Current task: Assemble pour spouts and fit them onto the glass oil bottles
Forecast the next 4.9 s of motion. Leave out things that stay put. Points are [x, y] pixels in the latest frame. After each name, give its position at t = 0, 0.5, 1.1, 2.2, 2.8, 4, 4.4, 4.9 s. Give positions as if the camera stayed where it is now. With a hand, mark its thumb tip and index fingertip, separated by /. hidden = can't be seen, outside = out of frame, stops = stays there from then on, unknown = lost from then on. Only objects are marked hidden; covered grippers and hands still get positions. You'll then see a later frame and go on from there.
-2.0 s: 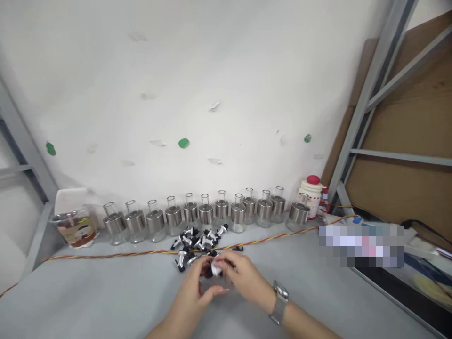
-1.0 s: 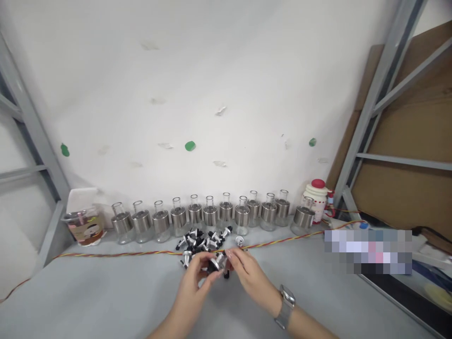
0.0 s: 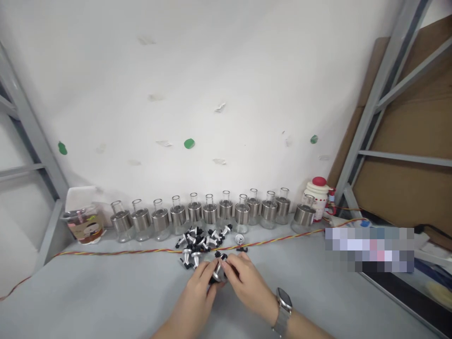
silver and black pour spout: [216, 275] [223, 280] [212, 272] [211, 280] [219, 286] [226, 295] [215, 272] [222, 272]
left hand: [214, 283]/[222, 263] [231, 287]/[229, 287] [222, 273]/[223, 268] [212, 262]/[211, 292] [219, 269]/[215, 305] [237, 293]/[230, 303] [225, 278]/[219, 259] [222, 283]/[220, 272]
right hand: [224, 262]/[229, 277] [226, 260]/[233, 277] [241, 245]/[247, 257] [218, 279]/[214, 265] [225, 270]/[215, 269] [240, 243]/[239, 260] [239, 240]/[240, 249] [222, 255]/[228, 277]

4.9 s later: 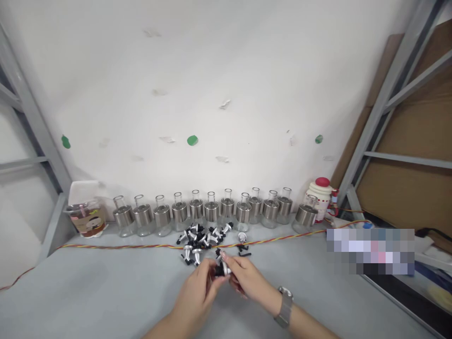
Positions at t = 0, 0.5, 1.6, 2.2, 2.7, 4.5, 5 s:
silver pour spout: [242, 237] [242, 237] [243, 236] [236, 248] [218, 269] [228, 245] [243, 233]
silver and black pour spout: [222, 268] [220, 267] [219, 268] [209, 262] hidden [207, 262] [207, 262]
black spout stopper: hidden hidden hidden [231, 251] [210, 266] hidden [218, 266]
left hand: [223, 279]/[221, 269] [215, 266]/[215, 278] [216, 267]/[212, 280] [219, 272]/[216, 261] [214, 272]/[217, 277] unknown
right hand: [223, 252]/[229, 274] [224, 252]/[222, 273] [243, 239]/[242, 236] [239, 235]/[240, 247] [221, 259]/[222, 266] [236, 249]/[234, 259] [249, 233]/[245, 224]

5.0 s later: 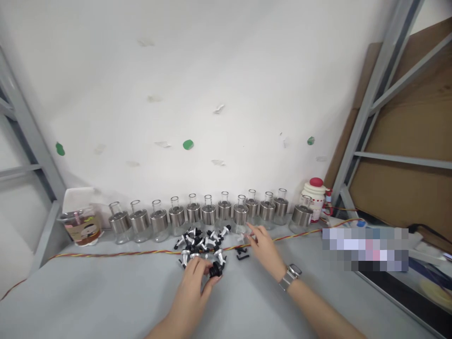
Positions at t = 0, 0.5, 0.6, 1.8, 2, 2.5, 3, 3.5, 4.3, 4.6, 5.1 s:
silver and black pour spout: [205, 266] [206, 266] [205, 266] [215, 267] [214, 265] [212, 268] [215, 266] [222, 273] [215, 274] [215, 275] [215, 289]
black spout stopper: [215, 270] [244, 243] [255, 236] [235, 241] stops
left hand: [215, 275]/[215, 271] [213, 274]/[205, 260] [209, 275]/[201, 264] [213, 276]/[210, 269] [214, 275]/[209, 269] [216, 273]/[208, 271] [214, 276]/[213, 272] [221, 284]/[219, 278] [211, 274]/[214, 284] [210, 275]/[216, 284] [210, 274]/[211, 290]
right hand: [247, 236]/[243, 227] [238, 247]/[236, 241] [252, 240]/[248, 230] [250, 241]/[243, 239] [252, 241]/[243, 237] [246, 246]/[235, 242] [226, 259]/[220, 258] [221, 257]/[231, 273] [220, 262]/[220, 281] [219, 266]/[221, 286] [218, 301]/[216, 311]

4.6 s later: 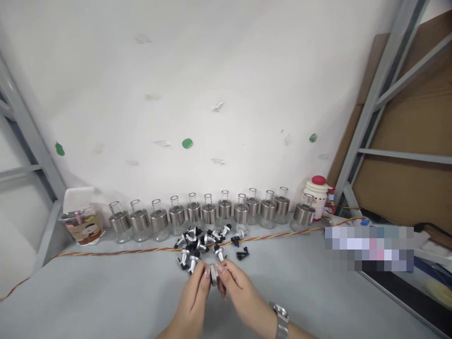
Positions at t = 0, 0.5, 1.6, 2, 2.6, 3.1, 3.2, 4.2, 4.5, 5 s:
silver and black pour spout: [214, 275] [214, 289] [215, 279] [215, 276] [249, 240] [253, 232] stops
silver and black pour spout: [193, 264] [193, 264] [193, 264] [193, 264] [194, 262] [194, 261] [194, 261] [216, 264] stops
left hand: [209, 274]/[215, 283] [210, 274]/[211, 289] [207, 268]/[210, 280] [207, 264]/[212, 276] [206, 268]/[211, 257] [197, 262]/[193, 255] [197, 261]/[193, 259] [214, 275]/[216, 258] [213, 274]/[217, 259] [214, 264]/[211, 274]
right hand: [218, 265]/[220, 286] [217, 301]/[215, 311] [218, 291]/[227, 299] [219, 284]/[224, 296] [260, 243]/[256, 246] [259, 235]/[256, 230] [258, 233]/[256, 223] [226, 259]/[227, 271] stops

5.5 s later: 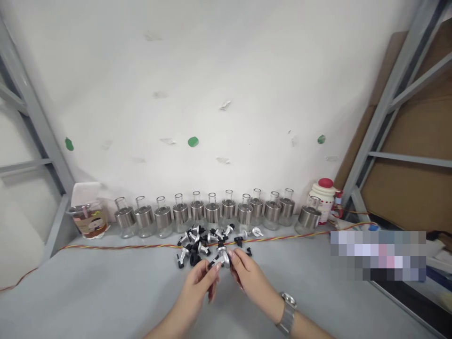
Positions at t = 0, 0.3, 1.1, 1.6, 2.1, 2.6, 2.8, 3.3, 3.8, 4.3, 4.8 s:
silver and black pour spout: [222, 258] [241, 239] [222, 258] [218, 275] [198, 248] [208, 254] [215, 264] [218, 269] [224, 275] [227, 256] [222, 270]
left hand: [222, 264]/[214, 279] [214, 258]/[211, 275] [211, 260]/[213, 256] [215, 264]/[216, 284] [195, 245]/[201, 263] [202, 252]/[206, 268] [207, 261]/[209, 271] [212, 270]/[214, 268] [197, 252]/[204, 256] [210, 262]/[216, 248] [217, 269]/[215, 283]
right hand: [229, 252]/[230, 268] [246, 235]/[244, 250] [231, 260]/[226, 258] [223, 275]/[224, 282] [217, 292]/[219, 276] [233, 259]/[228, 261] [240, 241]/[236, 242] [223, 261]/[222, 277] [225, 272]/[226, 282] [233, 247]/[231, 263] [224, 255]/[223, 270]

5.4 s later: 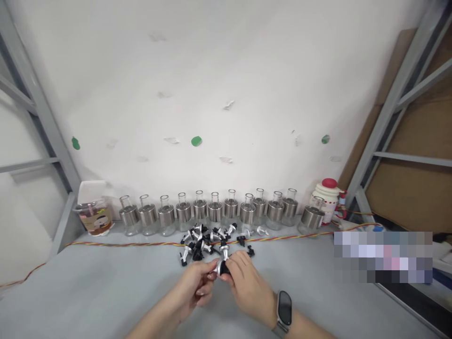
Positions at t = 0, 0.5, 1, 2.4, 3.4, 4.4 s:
silver and black pour spout: [222, 268] [225, 267] [222, 264] [209, 258] hidden hidden
silver and black pour spout: [225, 251] [225, 251] [225, 251] [231, 254] [218, 263] [213, 267]
black spout stopper: [226, 267] [232, 268] [227, 265] [263, 245] stops
left hand: [218, 255]/[212, 275] [216, 272]/[220, 276] [216, 255]/[212, 279] [214, 264]/[209, 266] [218, 260]/[221, 273] [226, 273]/[222, 270]
right hand: [224, 273]/[223, 276] [228, 250]/[230, 277] [229, 260]/[226, 271] [238, 260]/[233, 260] [235, 251]/[233, 261] [238, 249]/[235, 236]

